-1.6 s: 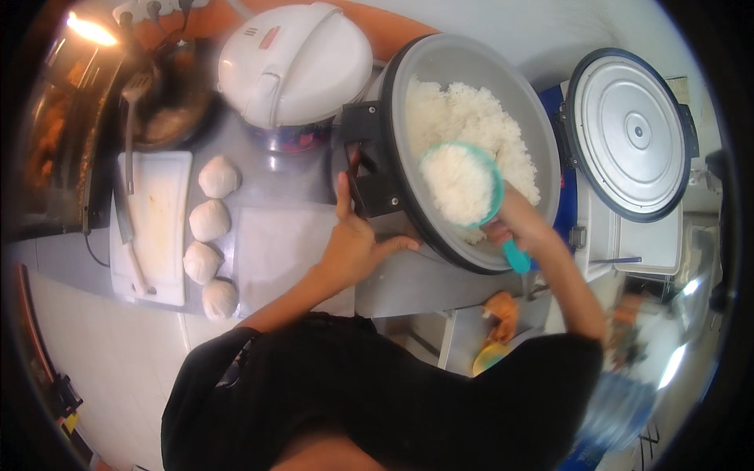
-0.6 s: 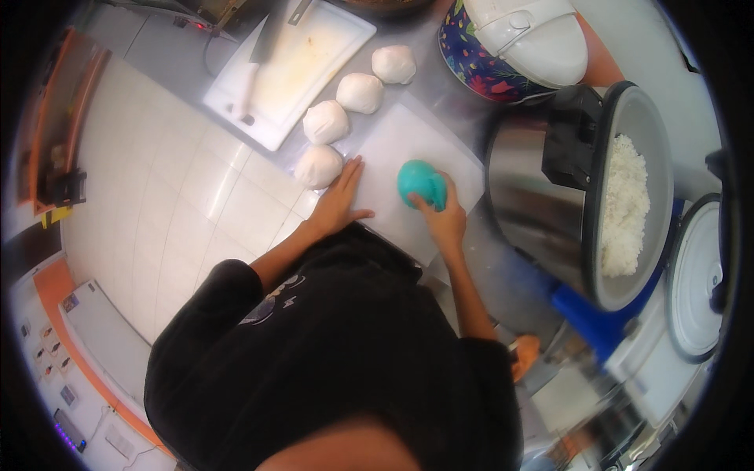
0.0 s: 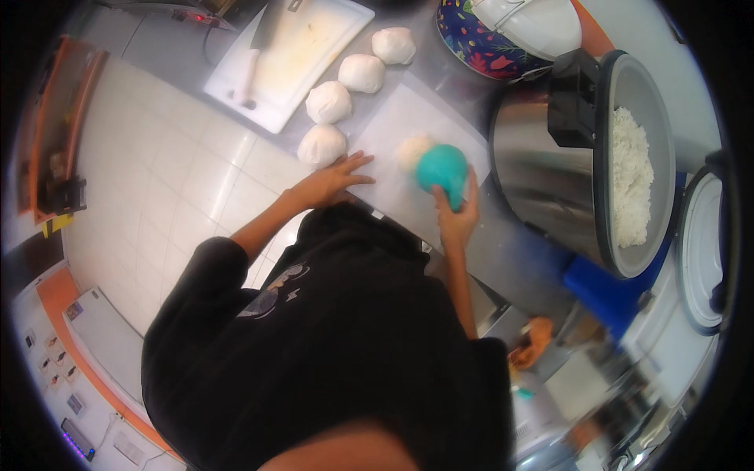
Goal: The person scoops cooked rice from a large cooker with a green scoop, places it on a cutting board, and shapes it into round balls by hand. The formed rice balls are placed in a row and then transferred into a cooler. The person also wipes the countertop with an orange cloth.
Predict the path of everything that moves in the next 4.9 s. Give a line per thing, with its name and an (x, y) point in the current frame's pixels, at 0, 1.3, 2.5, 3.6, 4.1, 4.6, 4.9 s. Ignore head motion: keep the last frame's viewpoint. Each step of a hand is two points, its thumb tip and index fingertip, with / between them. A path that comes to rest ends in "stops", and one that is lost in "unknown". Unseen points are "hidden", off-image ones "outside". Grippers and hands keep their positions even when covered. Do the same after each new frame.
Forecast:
green rice scoop: (442, 172) (497, 253) stops
rice ball: (412, 153) (412, 153) (418, 175) (418, 176) (411, 180) stops
white wrapping paper sheet: (412, 153) (416, 168) (420, 170) (422, 170) (411, 180) stops
left hand: (351, 200)/(373, 178) (349, 178)/(362, 166) (376, 138)/(372, 136) (417, 181)/(428, 165) (377, 184)/(387, 169) (395, 157)/(406, 150) (390, 174)/(393, 168)
right hand: (437, 187)/(471, 170) (426, 214)/(428, 211) (458, 197)/(459, 200) (423, 179)/(422, 171) (425, 216)/(431, 205) (427, 193)/(440, 184) (425, 199)/(429, 200)

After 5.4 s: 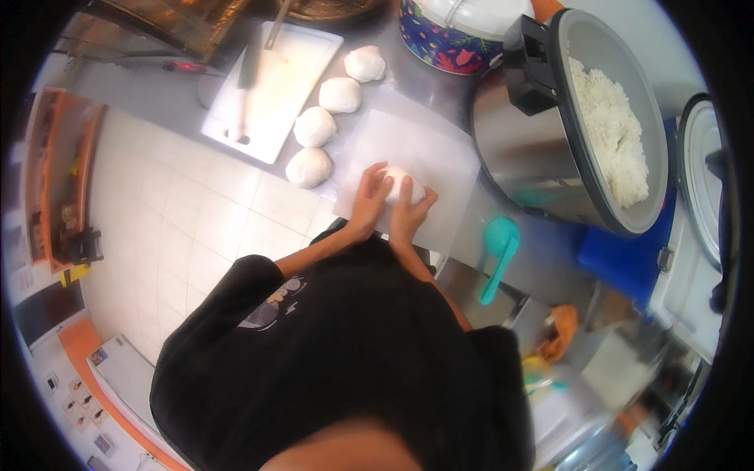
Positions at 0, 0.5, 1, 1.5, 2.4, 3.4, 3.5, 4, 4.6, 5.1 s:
green rice scoop: (501, 245) (501, 245) (502, 243) (641, 103) (609, 182) (589, 126) (593, 120) (617, 111) (458, 135) (432, 171)
rice ball: (399, 185) (381, 134) (280, 77) (291, 84) stops
rice ball: hidden hidden hidden hidden hidden hidden hidden (610, 118) (469, 136) (414, 172)
white wrapping paper sheet: (399, 185) (381, 134) (280, 77) (291, 84) stops
left hand: (386, 180)/(389, 169) (381, 128)/(379, 123) (296, 80)/(268, 79) (464, 125)/(455, 73) (547, 161)/(526, 100) (545, 158)/(519, 83) (546, 158)/(520, 81) (535, 148)/(513, 75) (358, 220)/(366, 201) (358, 209)/(360, 202)
right hand: (411, 178)/(421, 184) (472, 177)/(479, 174) (504, 262)/(520, 252) (656, 112)/(658, 121) (569, 126)/(570, 165) (578, 119)/(578, 162) (592, 124)/(591, 169) (616, 140)/(616, 158) (505, 156)/(480, 154) (444, 186)/(469, 165)

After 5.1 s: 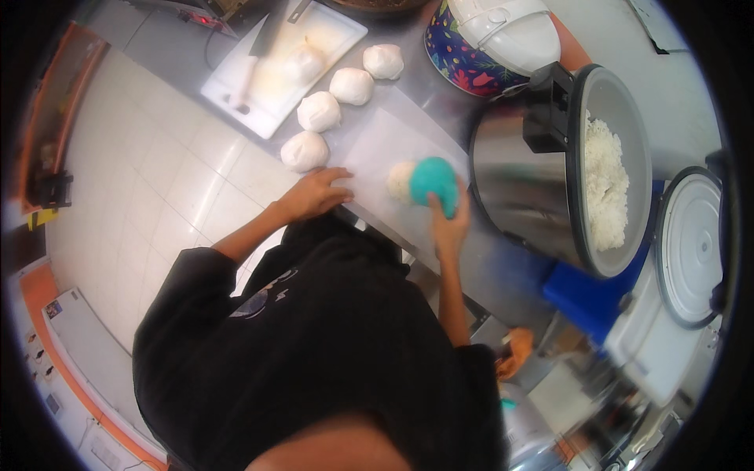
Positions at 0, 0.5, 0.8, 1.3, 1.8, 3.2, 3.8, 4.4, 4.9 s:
green rice scoop: (435, 184) (485, 265) (492, 271) stops
rice ball: (402, 180) (402, 180) (402, 180) (403, 186) (406, 179) (401, 188) (401, 192) (379, 163) (377, 117)
white wrapping paper sheet: (398, 174) (408, 176) (408, 169) (400, 181) (404, 180) (398, 187) (399, 192) (378, 163) (377, 117)
white wrapping paper sheet: hidden hidden hidden hidden hidden hidden (407, 155) (407, 155) (398, 170)
left hand: (344, 202)/(347, 195) (368, 155)/(367, 156) (372, 142)/(369, 147) (383, 161)/(381, 148) (405, 190)/(415, 169) (374, 175)/(389, 162) (383, 181)/(384, 168) (392, 161)/(377, 147) (392, 115)/(378, 98)
right hand: (433, 197)/(460, 181) (469, 252)/(499, 244) (444, 202)/(444, 196) (438, 199)/(451, 189) (418, 167)/(430, 154) (415, 205)/(425, 197) (418, 186)/(416, 192) (428, 177)/(442, 179) (420, 217)/(434, 216)

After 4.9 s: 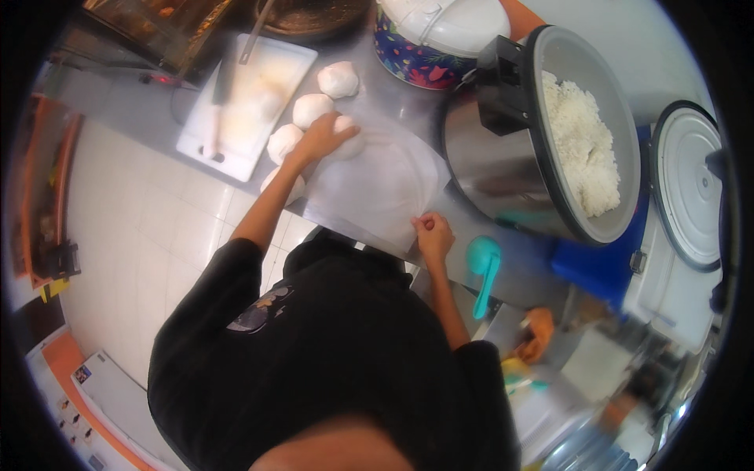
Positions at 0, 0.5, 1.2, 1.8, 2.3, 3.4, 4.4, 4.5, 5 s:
green rice scoop: (484, 263) (489, 257) (579, 97) (557, 104) (556, 128) (354, 125) (552, 96) (552, 100) (553, 115)
left hand: (358, 131)/(342, 117) (384, 205)/(398, 169) (402, 223)/(414, 190) (520, 170)/(490, 54) (524, 169)/(493, 56) (341, 235)/(345, 195) (356, 162)/(362, 153) (356, 161)/(362, 154) (423, 152)/(434, 147)
right hand: (411, 223)/(425, 218) (489, 276)/(499, 269) (589, 94)/(596, 111) (573, 124)/(564, 112) (554, 137)/(556, 179) (408, 182)/(422, 157) (560, 101)/(559, 102) (556, 107)/(555, 109) (534, 137)/(536, 160)

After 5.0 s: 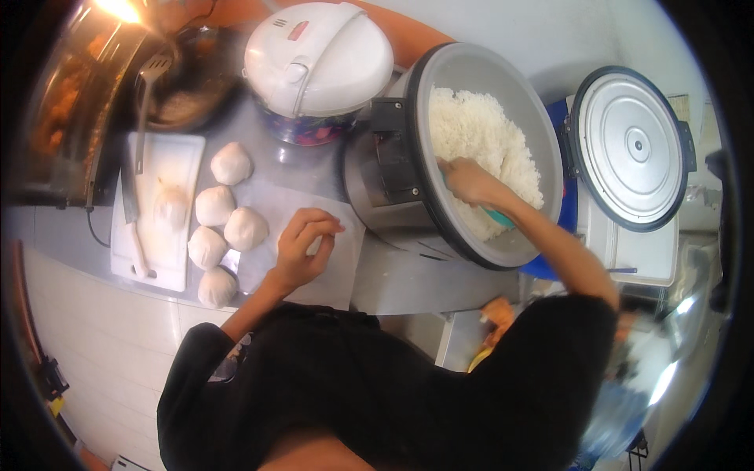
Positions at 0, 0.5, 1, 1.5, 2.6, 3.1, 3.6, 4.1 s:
green rice scoop: (448, 177) (494, 180) (482, 182) (511, 176) (298, 238) stops
rice ball: (246, 228) (246, 228) (246, 228) (246, 228) (246, 228) (242, 223) (250, 217) (262, 196)
white wrapping paper sheet: (246, 228) (246, 228) (246, 228) (246, 228) (246, 228) (242, 223) (250, 217) (262, 196)
left hand: (327, 231)/(336, 228) (288, 265)/(295, 261) (268, 293)/(269, 288) (286, 290)/(290, 283) (276, 300)/(270, 278) (271, 242)/(265, 222) (264, 224)/(264, 197) (269, 218)/(269, 178)
right hand: (439, 167)/(447, 187) (498, 169)/(500, 196) (497, 161)/(493, 193) (509, 181)/(510, 195) (294, 254)/(306, 212) (294, 251)/(303, 210) (295, 252)/(303, 215) (297, 248)/(307, 210)

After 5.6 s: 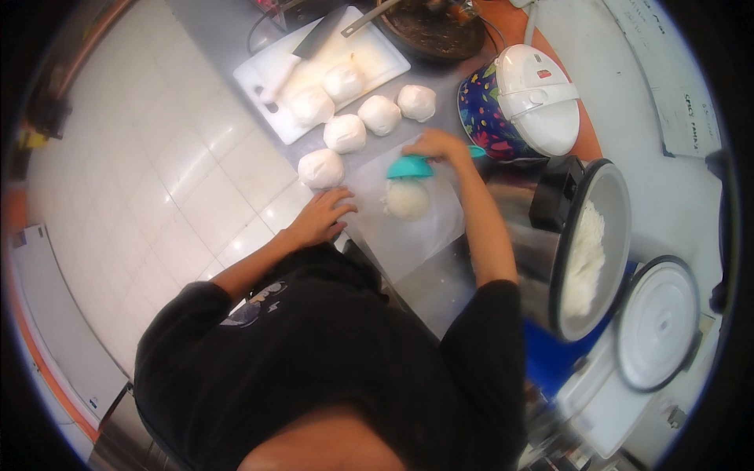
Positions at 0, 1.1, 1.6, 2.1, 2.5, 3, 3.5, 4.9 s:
green rice scoop: (412, 167) (371, 195) (422, 247) (391, 241) (385, 228) (383, 215) (394, 221) (630, 410)
left hand: (344, 222)/(352, 211) (347, 220)/(347, 196) (356, 203)/(369, 179) (361, 198)/(365, 179) (352, 201)/(369, 179) (357, 193)/(358, 183) (368, 181)/(368, 170) (338, 185)/(351, 182)
right hand: (403, 153)/(424, 161) (384, 195)/(392, 181) (429, 255)/(426, 249) (398, 250)/(384, 253) (396, 232)/(398, 235) (392, 221)/(387, 224) (399, 233)/(385, 235) (634, 389)/(633, 389)

